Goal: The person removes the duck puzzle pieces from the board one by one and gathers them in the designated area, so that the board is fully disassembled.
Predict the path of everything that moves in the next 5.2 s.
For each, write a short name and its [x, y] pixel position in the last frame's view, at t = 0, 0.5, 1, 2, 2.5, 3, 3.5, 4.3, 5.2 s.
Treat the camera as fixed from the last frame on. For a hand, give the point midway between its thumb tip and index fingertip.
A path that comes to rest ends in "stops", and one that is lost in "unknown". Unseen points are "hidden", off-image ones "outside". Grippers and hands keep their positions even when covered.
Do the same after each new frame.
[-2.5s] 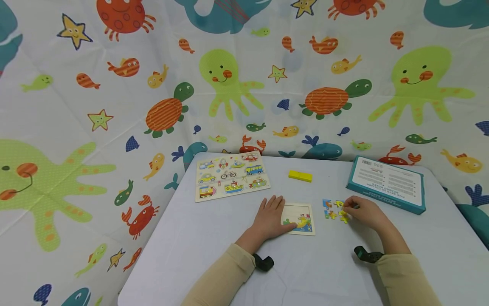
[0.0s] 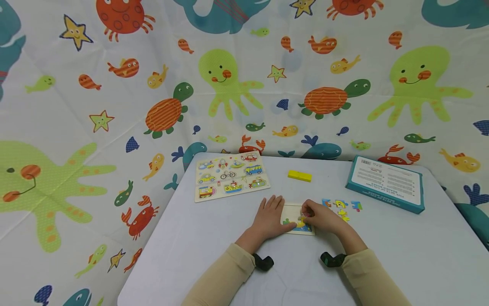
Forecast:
yellow and green edge puzzle piece: [304, 217] [304, 217] [309, 214] [342, 210] [353, 211] [359, 216] [359, 216] hidden [360, 217]
right hand: [299, 218] [301, 217] [308, 211] [339, 204] [350, 206] [355, 211] [356, 213] [328, 208] [285, 219]

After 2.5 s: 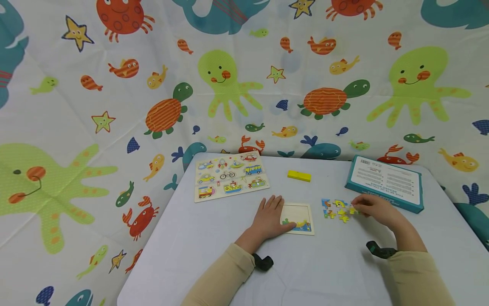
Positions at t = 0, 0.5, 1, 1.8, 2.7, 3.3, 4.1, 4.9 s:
yellow and green edge puzzle piece: [352, 211] [358, 216] [359, 216] hidden [360, 217] stops
right hand: [349, 206] [355, 211] [355, 213] [327, 208] [285, 219] [284, 223] [285, 220] [286, 218]

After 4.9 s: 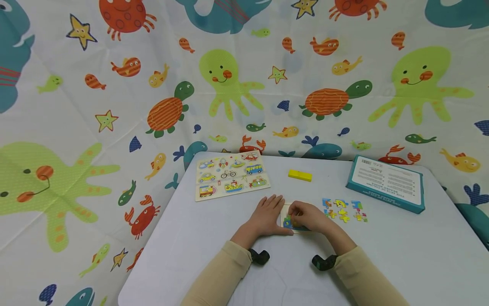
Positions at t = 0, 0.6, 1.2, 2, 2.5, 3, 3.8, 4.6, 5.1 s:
green and blue corner puzzle piece: [288, 223] [302, 217] [326, 220] [332, 227] stops
right hand: [287, 217] [301, 211] [324, 215] [330, 222] [328, 219] [315, 216] [294, 219] [291, 224] [291, 224]

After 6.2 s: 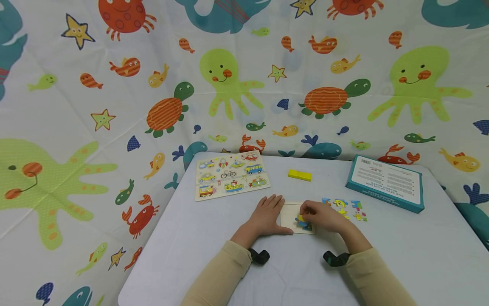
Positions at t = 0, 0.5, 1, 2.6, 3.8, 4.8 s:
yellow and blue edge puzzle piece: [301, 221] [320, 219] [337, 219] [348, 225] hidden hidden
right hand: [299, 217] [317, 215] [335, 216] [338, 216] [303, 218] [302, 220]

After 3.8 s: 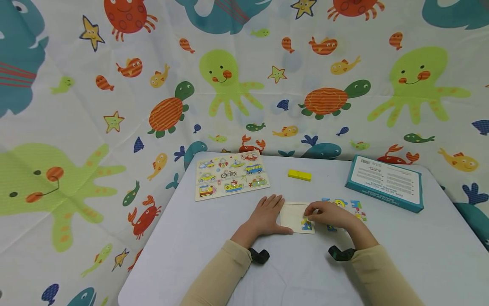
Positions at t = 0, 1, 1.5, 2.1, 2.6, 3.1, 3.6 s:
blue corner puzzle piece with yellow patch: [306, 225] [307, 225] [307, 225] [308, 223] [325, 219] [346, 221] hidden
right hand: [303, 218] [302, 220] [302, 220] [306, 218] [323, 213] [343, 214] unknown

